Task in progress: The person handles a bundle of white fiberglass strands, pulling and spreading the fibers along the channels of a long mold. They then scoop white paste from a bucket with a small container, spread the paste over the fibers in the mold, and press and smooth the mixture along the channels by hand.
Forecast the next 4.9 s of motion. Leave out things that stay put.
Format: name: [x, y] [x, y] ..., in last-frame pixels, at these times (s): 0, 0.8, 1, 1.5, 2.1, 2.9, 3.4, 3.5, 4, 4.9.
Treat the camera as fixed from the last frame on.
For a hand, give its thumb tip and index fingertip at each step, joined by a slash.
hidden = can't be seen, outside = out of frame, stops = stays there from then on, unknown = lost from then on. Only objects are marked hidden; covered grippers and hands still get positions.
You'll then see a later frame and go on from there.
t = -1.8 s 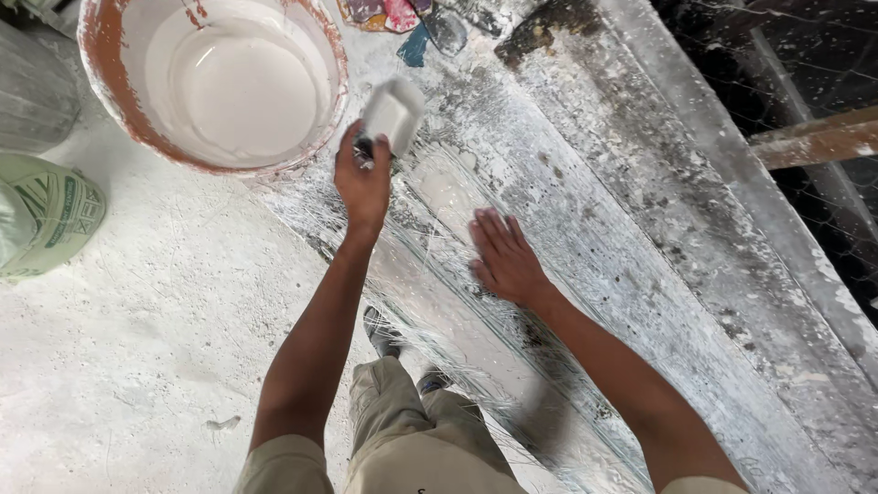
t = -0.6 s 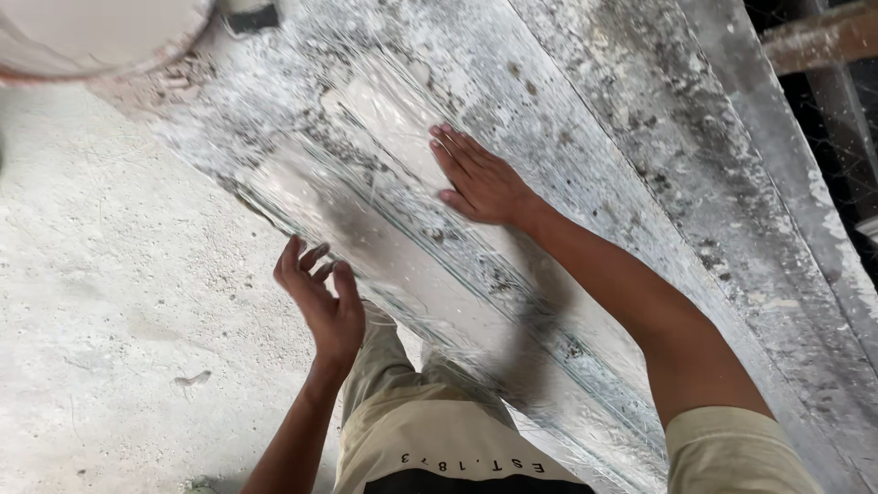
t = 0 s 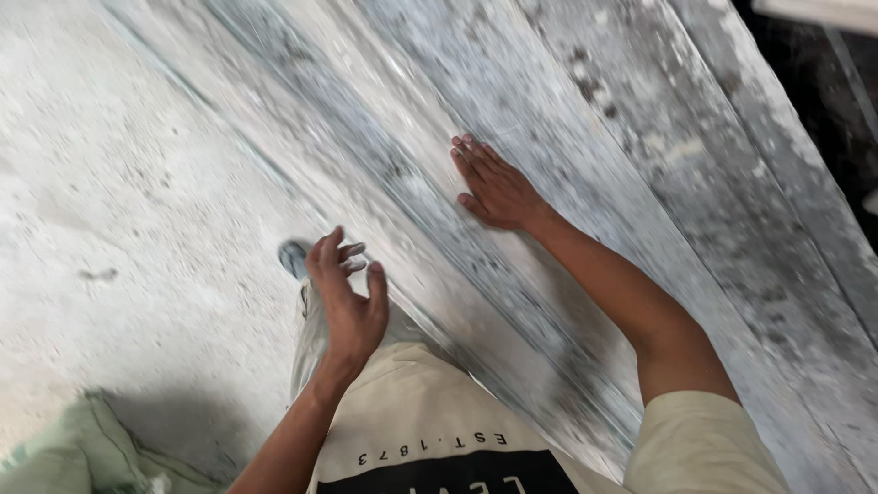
left hand: [375, 265]/[339, 228] [513, 477]/[495, 460] outside/[533, 486] outside outside outside outside outside outside [390, 350]/[357, 325]
right hand: [459, 198]/[457, 153] [626, 351]/[628, 316] [646, 363]/[648, 331] [702, 445]/[703, 415] [738, 491]/[745, 461] [723, 483]/[738, 461] [672, 428]/[692, 404] [662, 414]/[681, 388] [615, 346]/[634, 315] [463, 157]/[474, 107]

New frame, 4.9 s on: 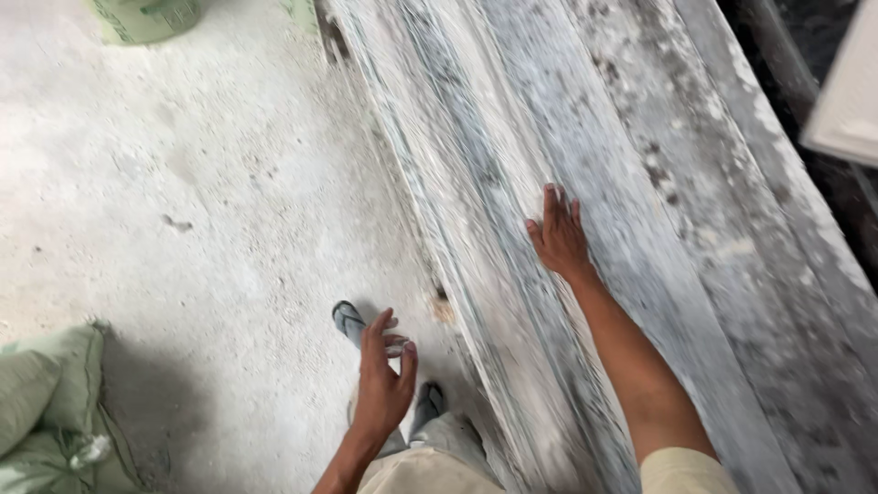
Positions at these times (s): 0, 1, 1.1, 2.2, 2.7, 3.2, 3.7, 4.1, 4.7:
left hand: [411, 345]/[391, 309] [339, 123]/[328, 102] [336, 112]/[323, 93] [311, 52]/[310, 33] [323, 61]/[323, 38] [319, 48]/[319, 25] [321, 51]/[320, 26] [318, 49]/[317, 26] [326, 45]/[325, 19]
right hand: [528, 222]/[550, 185] [443, 45]/[464, 7] [434, 26]/outside [443, 41]/[460, 19] [447, 52]/[470, 28] [362, 63]/[377, 34] [356, 69]/[367, 42] [368, 53]/[386, 28] [373, 54]/[394, 30]

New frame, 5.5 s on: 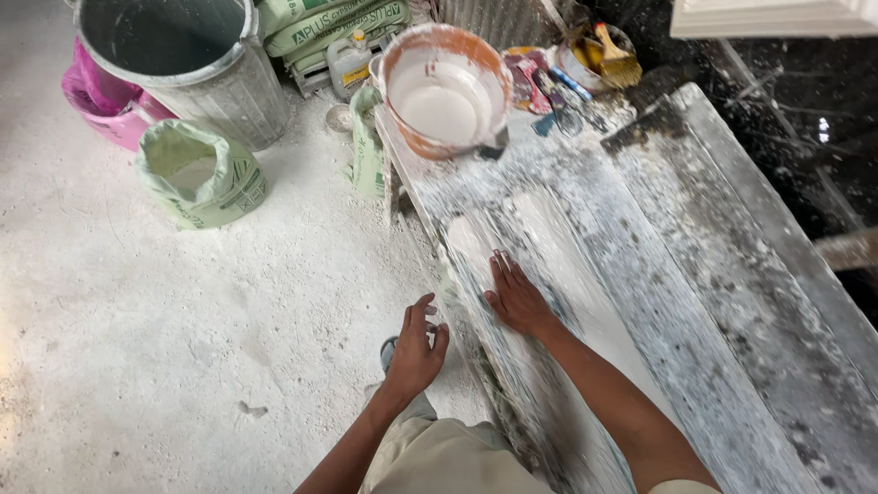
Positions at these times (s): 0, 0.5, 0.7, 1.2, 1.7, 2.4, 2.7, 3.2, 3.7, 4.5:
left hand: [444, 328]/[430, 296] [508, 483]/[487, 446] outside outside outside outside outside outside outside outside
right hand: [487, 291]/[496, 258] [548, 398]/[552, 360] [576, 439]/[579, 400] outside outside outside outside outside outside outside

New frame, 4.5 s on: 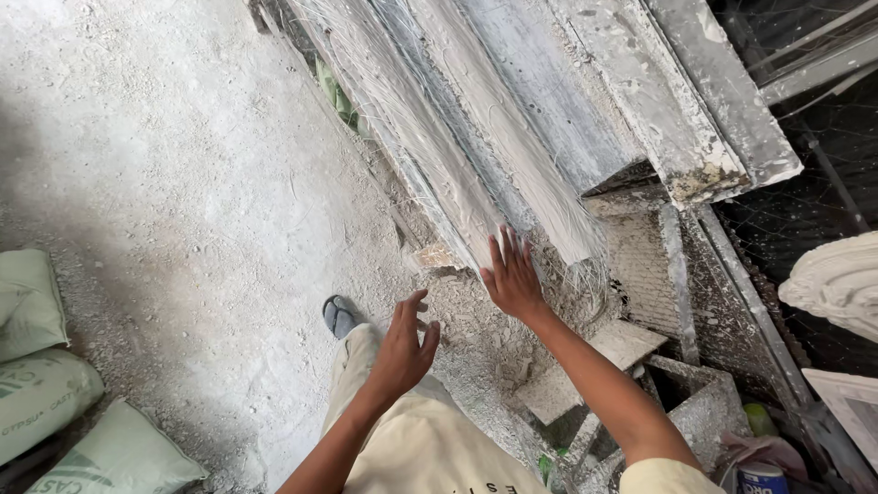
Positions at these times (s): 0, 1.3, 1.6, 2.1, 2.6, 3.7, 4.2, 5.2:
left hand: [437, 325]/[423, 291] [224, 46]/[204, 20] outside outside outside outside outside outside
right hand: [482, 270]/[494, 234] [311, 3]/outside outside outside outside outside outside outside

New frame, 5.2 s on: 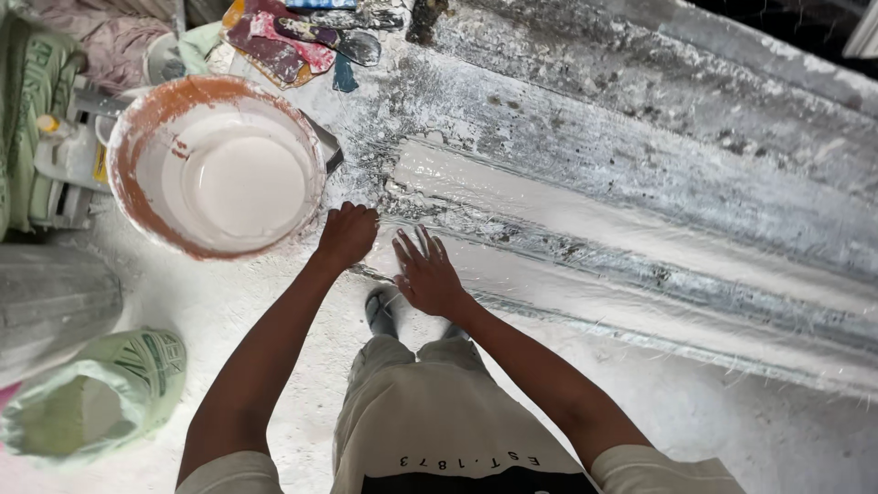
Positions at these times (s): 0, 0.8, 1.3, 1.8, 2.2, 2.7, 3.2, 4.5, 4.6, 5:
left hand: [374, 227]/[373, 224] [346, 223]/[385, 211] [483, 252]/[512, 244] [399, 217]/[410, 212] [390, 227]/[418, 226] [475, 256]/[505, 253] [520, 268]/[546, 263] [659, 302]/[670, 298] [670, 307]/[683, 303] [728, 330]/[736, 322]
right hand: [398, 277]/[396, 241] [439, 275]/[457, 245] [492, 283]/[519, 260] [455, 268]/[473, 241] [488, 285]/[506, 261] [496, 290]/[511, 268] [515, 299]/[529, 279] [664, 349]/[688, 337] [679, 351]/[704, 339] [732, 371]/[758, 361]

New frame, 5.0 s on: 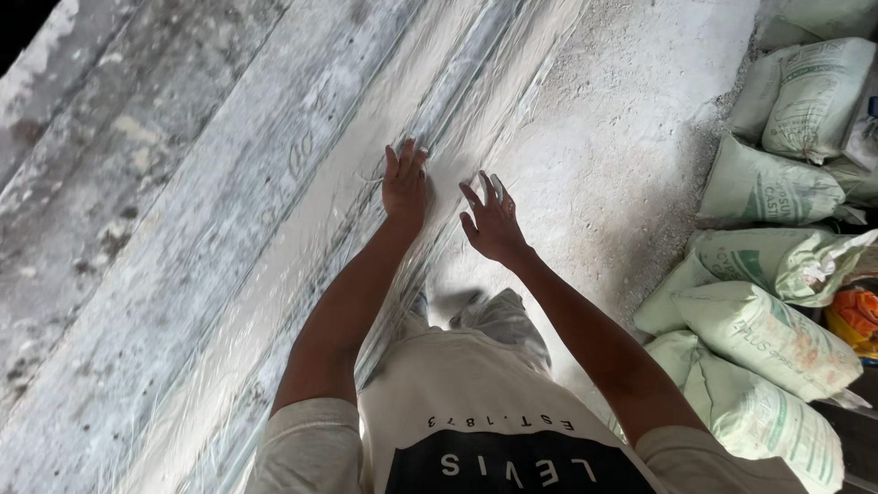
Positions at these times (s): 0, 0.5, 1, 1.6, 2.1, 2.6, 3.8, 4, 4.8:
left hand: [423, 185]/[422, 163] [455, 106]/[452, 94] [491, 53]/[493, 31] outside outside outside [497, 25]/[490, 27] [493, 44]/[476, 45] outside/[503, 0]
right hand: [460, 213]/[460, 179] [511, 124]/[509, 89] [553, 51]/[548, 17] outside outside outside outside outside outside

